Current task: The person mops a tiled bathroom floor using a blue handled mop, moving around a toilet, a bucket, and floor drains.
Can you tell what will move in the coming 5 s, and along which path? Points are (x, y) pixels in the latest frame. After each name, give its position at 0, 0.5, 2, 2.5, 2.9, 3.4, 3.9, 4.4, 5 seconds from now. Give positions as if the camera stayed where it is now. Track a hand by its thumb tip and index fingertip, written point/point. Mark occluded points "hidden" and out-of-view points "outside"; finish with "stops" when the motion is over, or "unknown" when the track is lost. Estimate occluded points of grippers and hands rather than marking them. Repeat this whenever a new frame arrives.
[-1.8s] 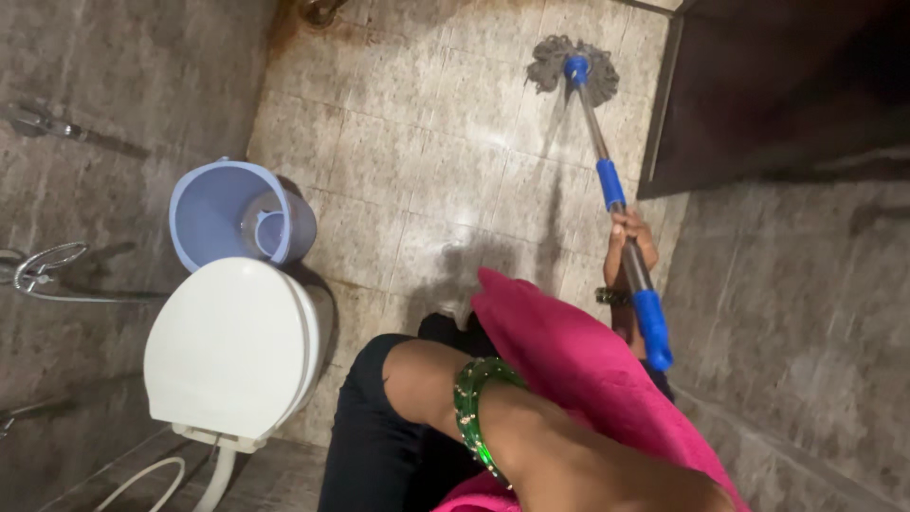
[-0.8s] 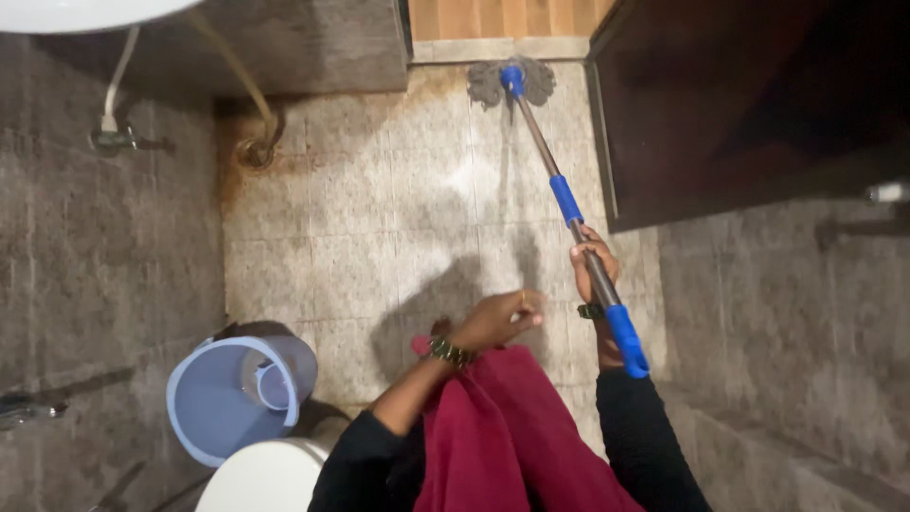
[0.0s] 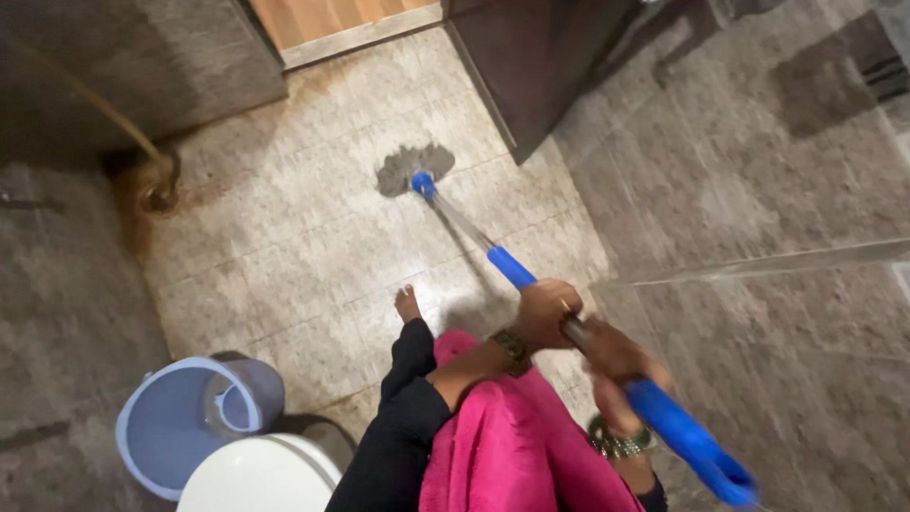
blue-handled string mop: (509, 266) (516, 193) (589, 329) (538, 273) (431, 170) (381, 171) (453, 333) (426, 320) (303, 191)
left hand: (587, 328)/(573, 312) (579, 245)/(562, 243) (678, 409)/(672, 396) (606, 347)/(611, 329) (486, 214)/(479, 222) (417, 220)/(411, 211) (540, 378)/(526, 367) (509, 364)/(501, 355) (358, 218)/(357, 218)
right hand: (602, 387)/(599, 371) (575, 275)/(588, 285) (738, 476)/(747, 475) (642, 369)/(650, 381) (477, 233)/(484, 240) (398, 246)/(401, 236) (555, 436)/(554, 426) (508, 405)/(515, 412) (352, 243)/(352, 237)

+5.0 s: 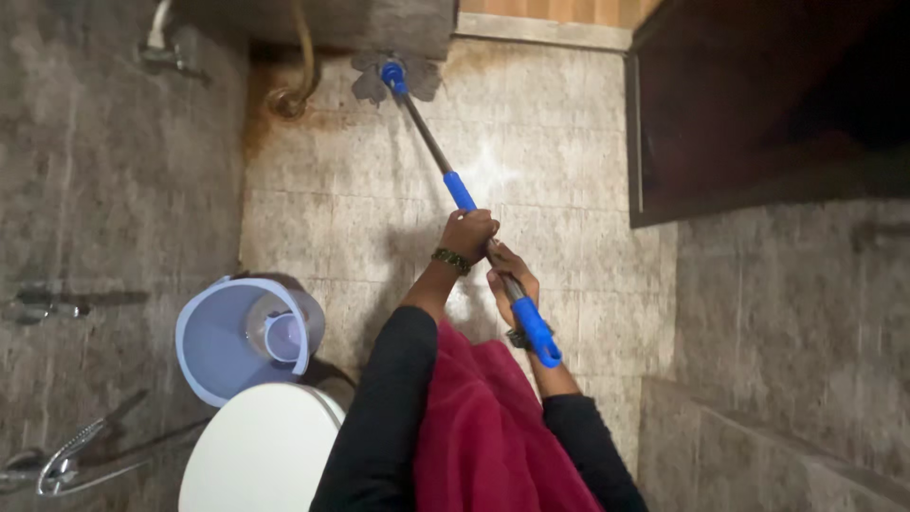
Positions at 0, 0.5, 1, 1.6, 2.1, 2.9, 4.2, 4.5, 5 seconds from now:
blue-handled string mop: (459, 192) (489, 312) (516, 465) (403, 273) (356, 211) (486, 468) (355, 305) (382, 411) outside
left hand: (492, 238)/(490, 238) (539, 349)/(539, 344) (611, 511)/(594, 502) (468, 309)/(463, 306) (414, 253)/(404, 249) (585, 499)/(585, 483) (427, 334)/(414, 329) (456, 427)/(454, 417) outside
right hand: (490, 272)/(493, 267) (548, 431)/(545, 406) outside (467, 376)/(473, 382) (385, 321)/(393, 311) outside (430, 391)/(426, 393) outside outside

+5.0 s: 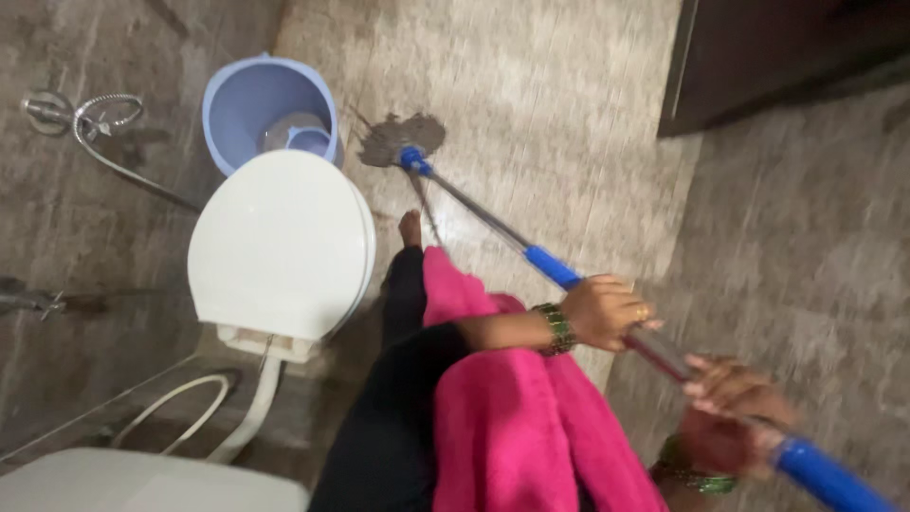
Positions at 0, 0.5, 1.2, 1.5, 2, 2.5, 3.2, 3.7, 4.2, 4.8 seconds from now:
blue-handled string mop: (552, 267) (572, 129) (567, 69) (586, 164) (602, 214) (616, 36) (595, 44) (638, 194) (676, 100) (651, 18)
left hand: (644, 335)/(645, 321) (613, 205)/(619, 192) (551, 154)/(572, 117) (598, 250)/(614, 223) (648, 305)/(622, 292) (631, 125)/(613, 118) (573, 133)/(582, 103) (659, 292)/(627, 275) (669, 189)/(655, 179) (595, 94)/(621, 68)
right hand: (759, 439)/(717, 413) (639, 240)/(643, 249) (554, 150)/(563, 150) (616, 280)/(622, 279) (699, 442)/(695, 405) (648, 116)/(652, 135) (581, 111)/(586, 116) (708, 338)/(692, 351) (698, 195)/(697, 206) (605, 68)/(610, 75)

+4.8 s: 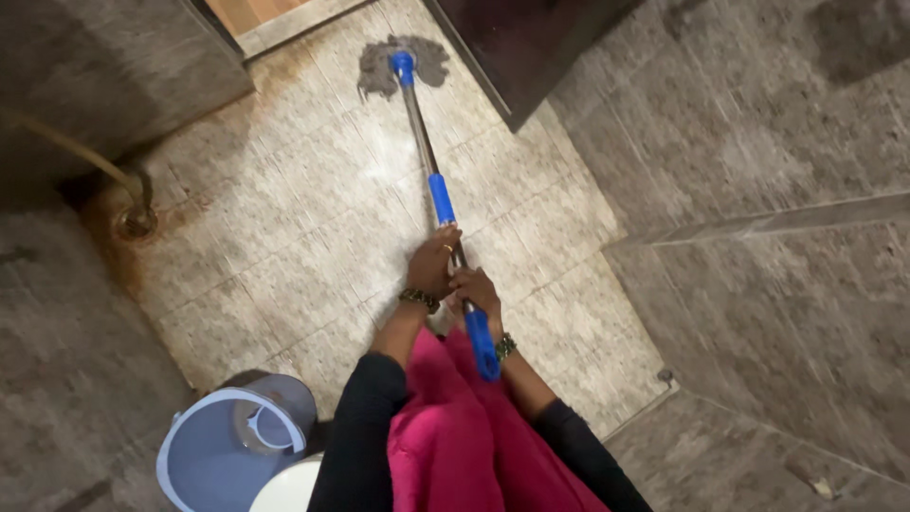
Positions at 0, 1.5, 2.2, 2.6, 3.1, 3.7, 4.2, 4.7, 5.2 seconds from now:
blue-handled string mop: (442, 201) (584, 210) (472, 118) (552, 251) (563, 369) (398, 180) (378, 194) (500, 388) (445, 417)
left hand: (455, 269)/(456, 237) (634, 257)/(609, 258) (484, 183)/(491, 167) (607, 297)/(597, 284) (644, 408)/(633, 398) (456, 224)/(452, 222) (420, 235)/(417, 230) (589, 412)/(585, 399) (542, 427)/(525, 426)
right hand: (447, 296)/(456, 299) (658, 304)/(676, 314) (490, 217)/(498, 197) (643, 357)/(634, 336) (692, 478)/(698, 485) (455, 253)/(456, 255) (411, 285)/(412, 270) (659, 496)/(637, 471) (574, 504)/outside

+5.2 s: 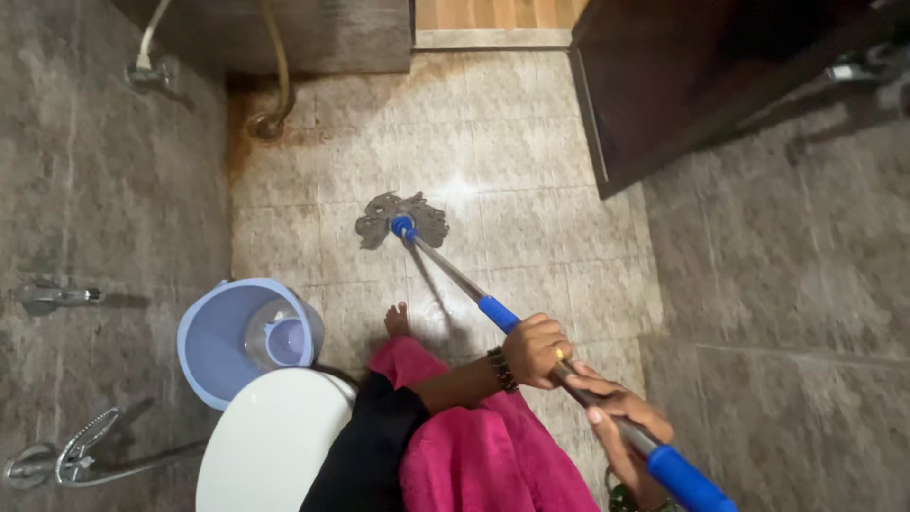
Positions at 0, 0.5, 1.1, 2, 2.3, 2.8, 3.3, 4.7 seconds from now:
blue-handled string mop: (499, 314) (404, 158) (438, 220) (441, 254) (369, 172) (362, 178) (441, 297) (338, 227)
left hand: (568, 369)/(556, 359) (447, 202)/(441, 198) (495, 261)/(487, 255) (521, 280)/(509, 280) (432, 208)/(426, 200) (403, 216)/(408, 211) (510, 324)/(508, 310) (399, 257)/(389, 253)
right hand: (591, 406)/(591, 414) (432, 221)/(436, 221) (495, 287)/(496, 273) (544, 316)/(545, 322) (427, 236)/(433, 237) (398, 251)/(405, 245) (543, 370)/(544, 370) (399, 319)/(405, 306)

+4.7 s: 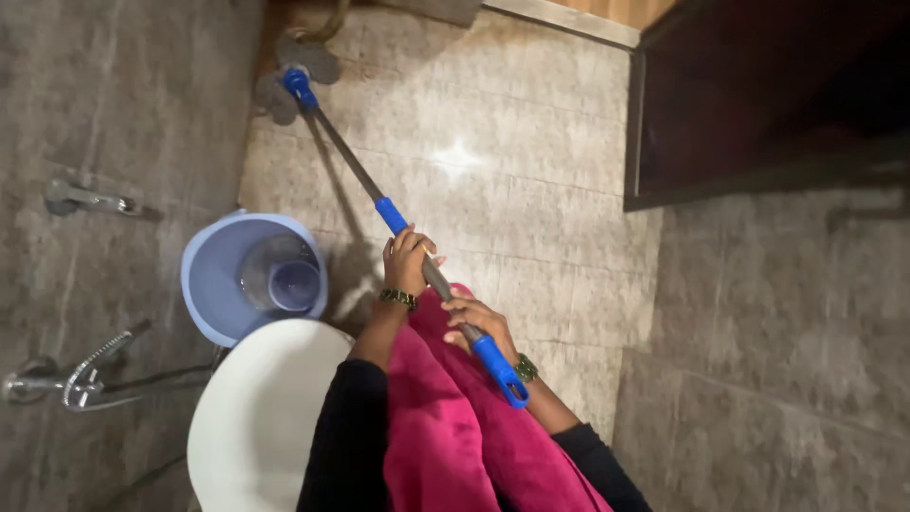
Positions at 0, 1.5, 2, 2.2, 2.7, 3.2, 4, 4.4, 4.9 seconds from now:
blue-handled string mop: (392, 216) (527, 169) (533, 242) (549, 330) (597, 444) (592, 197) (570, 300) (603, 437) (617, 285)
left hand: (443, 258)/(434, 252) (513, 235)/(523, 198) (536, 317)/(539, 294) (575, 398)/(561, 386) outside/(621, 504) (592, 252)/(584, 247) (548, 363)/(572, 333) outside/(623, 502) (624, 350)/(608, 337)
right hand: (444, 338)/(452, 326) (515, 253)/(526, 262) (527, 347)/(535, 347) (545, 462)/(565, 461) outside (585, 287)/(593, 299) (564, 409)/(570, 418) outside (629, 400)/(637, 410)

